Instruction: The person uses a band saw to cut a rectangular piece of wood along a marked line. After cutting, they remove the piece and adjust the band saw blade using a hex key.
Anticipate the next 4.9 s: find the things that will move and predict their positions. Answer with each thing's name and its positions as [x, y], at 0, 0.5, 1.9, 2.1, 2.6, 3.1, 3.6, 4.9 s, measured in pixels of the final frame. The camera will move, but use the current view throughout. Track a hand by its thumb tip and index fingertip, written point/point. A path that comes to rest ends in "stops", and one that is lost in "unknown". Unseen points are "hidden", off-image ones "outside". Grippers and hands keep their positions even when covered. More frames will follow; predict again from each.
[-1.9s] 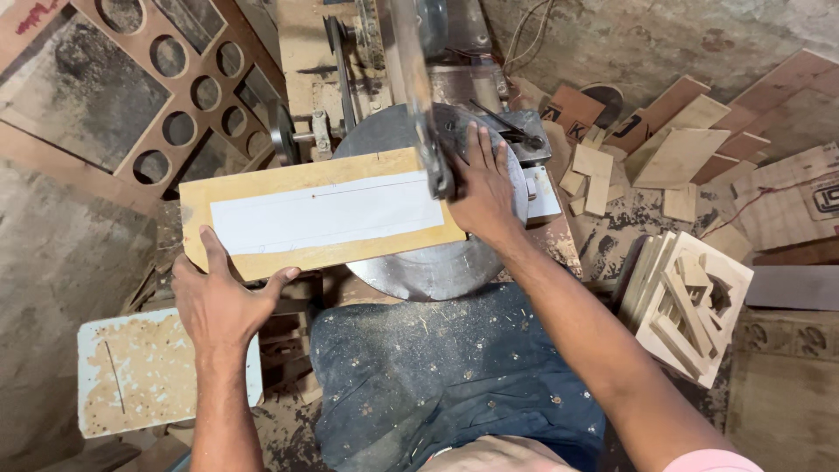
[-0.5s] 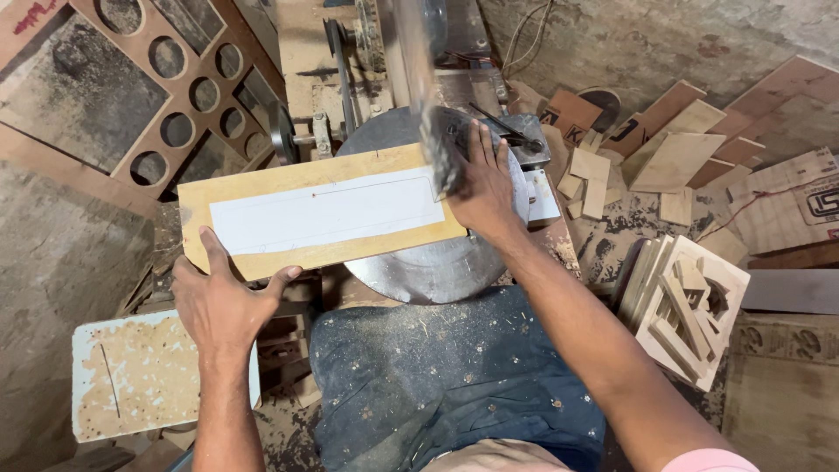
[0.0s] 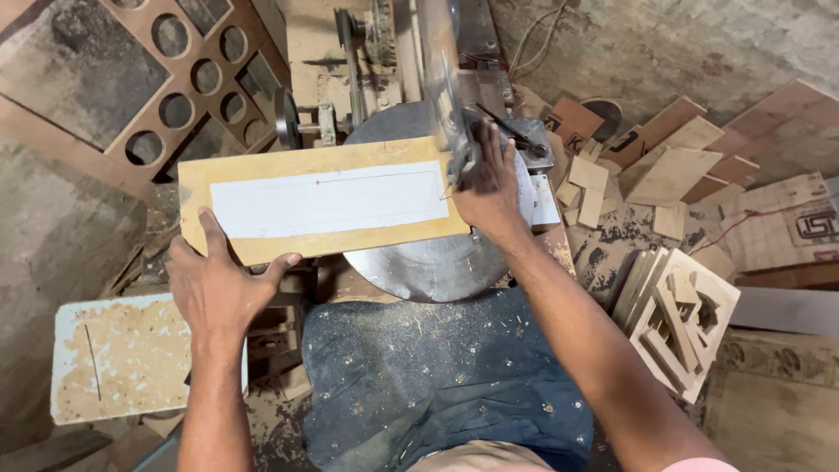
yellow wooden board with white paper template: [324, 201] [323, 199] [328, 233] [333, 240] [348, 264] [367, 281] [386, 288] [431, 287]
left hand: [298, 259]/[200, 215] [298, 258]/[200, 216] [201, 296]/[209, 297] [209, 321]/[217, 319] [248, 372]/[254, 376] [304, 406]/[305, 392] [353, 424]/[351, 407] [428, 417]/[431, 368]
right hand: [450, 173]/[465, 129] [455, 172]/[460, 130] [459, 223]/[459, 202] [462, 220]/[458, 195] [464, 213]/[461, 199] [465, 203]/[467, 197] [467, 194]/[467, 181] [470, 173]/[464, 138]

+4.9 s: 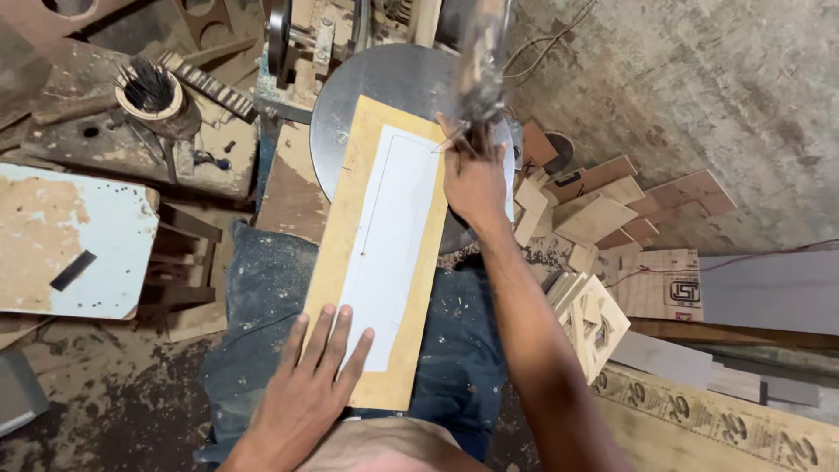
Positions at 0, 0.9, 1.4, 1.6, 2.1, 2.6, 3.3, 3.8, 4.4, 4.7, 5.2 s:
left hand: [347, 378]/[366, 328] [348, 382]/[373, 334] [363, 379]/[376, 333] [362, 380]/[374, 334] [364, 395]/[370, 339] [363, 378]/[370, 333] [360, 367]/[371, 322] [360, 362]/[371, 321] [361, 363]/[372, 316] stops
right hand: [450, 151]/[455, 115] [447, 151]/[453, 126] [442, 152]/[448, 127] [436, 152]/[453, 126] [432, 154]/[435, 154] [433, 146]/[452, 128] [438, 146]/[444, 135] [437, 148]/[444, 138] [435, 139]/[440, 123] [436, 142]/[440, 136] [439, 135]/[442, 111]

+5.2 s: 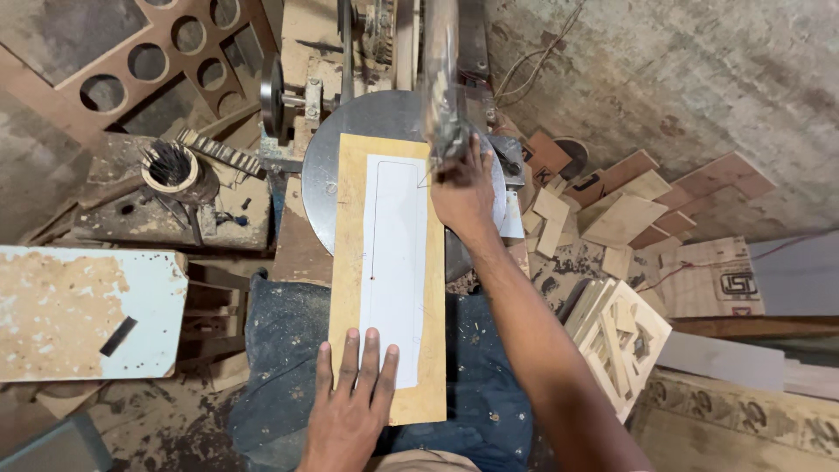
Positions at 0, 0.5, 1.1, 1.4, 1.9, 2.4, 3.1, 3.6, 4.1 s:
yellow wooden board with white paper template: [389, 277] [390, 273] [389, 269] [390, 268] [391, 266] [391, 263] [384, 260] stops
left hand: [387, 398]/[389, 347] [388, 397]/[389, 342] [379, 387]/[390, 339] [380, 387]/[392, 337] [381, 384]/[390, 336] [384, 383]/[391, 333] [383, 387]/[385, 328] [373, 367]/[379, 326] [373, 364]/[378, 323]
right hand: [436, 167]/[437, 144] [436, 174]/[448, 168] [443, 171]/[440, 132] [441, 176]/[465, 123] [436, 175]/[440, 138] [442, 170]/[459, 146] [435, 168]/[439, 125] [427, 170]/[431, 119] [429, 168]/[427, 117]

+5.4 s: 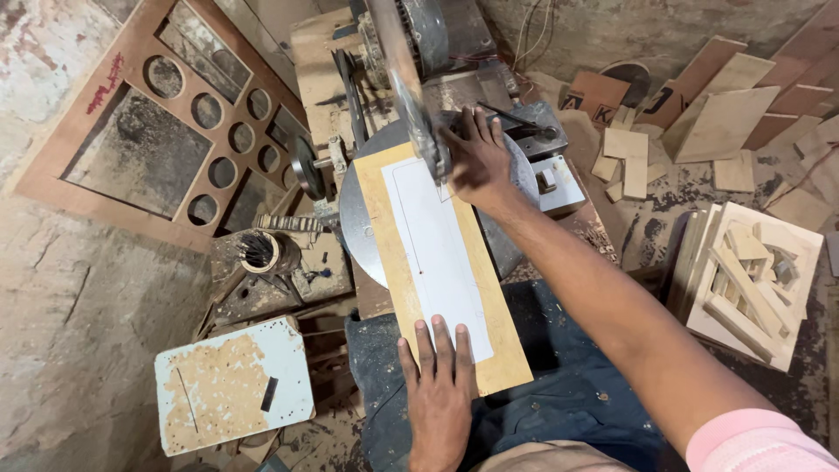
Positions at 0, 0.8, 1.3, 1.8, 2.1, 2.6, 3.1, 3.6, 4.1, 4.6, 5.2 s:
yellow wooden board with white paper template: [439, 264] [440, 262] [441, 257] [441, 254] [440, 253] [439, 249] [438, 246] [440, 241] [441, 237] [440, 232] [443, 223]
left hand: [466, 367]/[456, 328] [465, 366]/[457, 325] [467, 359]/[458, 321] [468, 355]/[458, 317] [465, 352]/[457, 315] [464, 350]/[456, 311] [464, 345]/[456, 308] [463, 344]/[456, 305] [464, 342]/[458, 301] [460, 337]/[457, 296] [460, 331]/[458, 285]
right hand: [449, 157]/[436, 123] [452, 159]/[432, 122] [462, 154]/[434, 116] [457, 151]/[434, 108] [454, 159]/[432, 112] [449, 137]/[432, 104] [454, 139]/[432, 105] [450, 149]/[434, 98] [460, 127]/[439, 93] [448, 125]/[445, 90] [455, 106]/[458, 68]

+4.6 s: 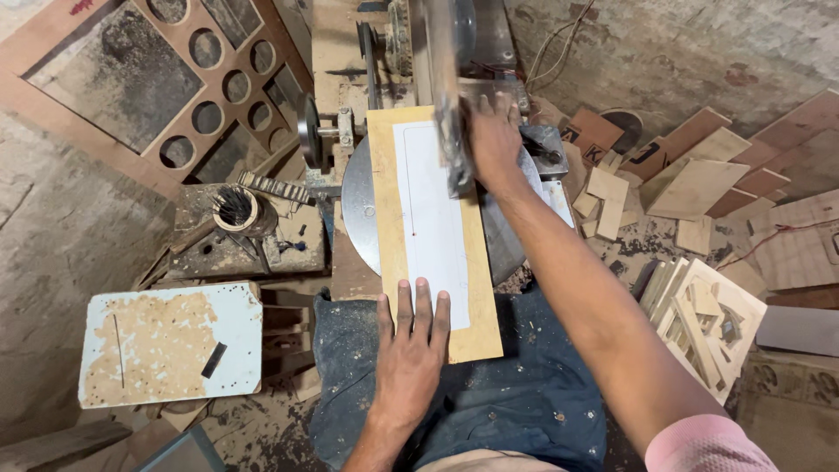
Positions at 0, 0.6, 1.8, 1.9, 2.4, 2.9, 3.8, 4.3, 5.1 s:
yellow wooden board with white paper template: [433, 229] [438, 221] [440, 211] [441, 209] [442, 205] [439, 203] [438, 196] [440, 192] [441, 183]
left hand: [432, 336]/[439, 295] [434, 330]/[443, 284] [435, 320]/[443, 273] [437, 318]/[443, 271] [435, 313]/[443, 266] [435, 311]/[441, 264] [431, 303]/[442, 256] [436, 298]/[442, 252] [438, 290]/[442, 244]
right hand: [460, 126]/[465, 92] [472, 110]/[483, 74] [482, 100]/[482, 73] [480, 113]/[482, 79] [475, 99]/[478, 66] [474, 97]/[481, 85] [476, 86]/[476, 73] [475, 80]/[476, 65] [473, 70]/[474, 49]

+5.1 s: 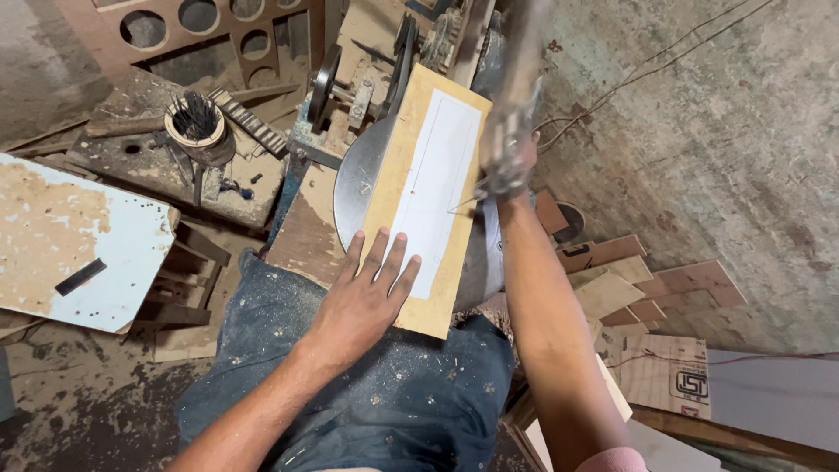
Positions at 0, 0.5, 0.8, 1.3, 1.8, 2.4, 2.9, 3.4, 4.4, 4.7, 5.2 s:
yellow wooden board with white paper template: [427, 198] [426, 196] [425, 195] [428, 191] [431, 188] [421, 189] [424, 188] [422, 187] [426, 182] [425, 180] [434, 168]
left hand: [386, 296]/[412, 254] [383, 293]/[412, 252] [384, 291]/[412, 250] [380, 286]/[414, 246] [385, 282]/[416, 243] [362, 300]/[401, 246] [397, 318]/[380, 246] [401, 318]/[380, 247] [404, 308]/[383, 237] [403, 306]/[384, 235] [386, 283]/[377, 223]
right hand: [494, 115]/[501, 98] [504, 115]/[511, 108] [496, 114]/[512, 102] [511, 107]/[517, 94] [516, 91]/[510, 101] [450, 212]/[459, 187] [451, 210]/[462, 182] [452, 207]/[460, 187] [454, 204]/[465, 179] [454, 199]/[462, 179] [531, 224]/[536, 216]

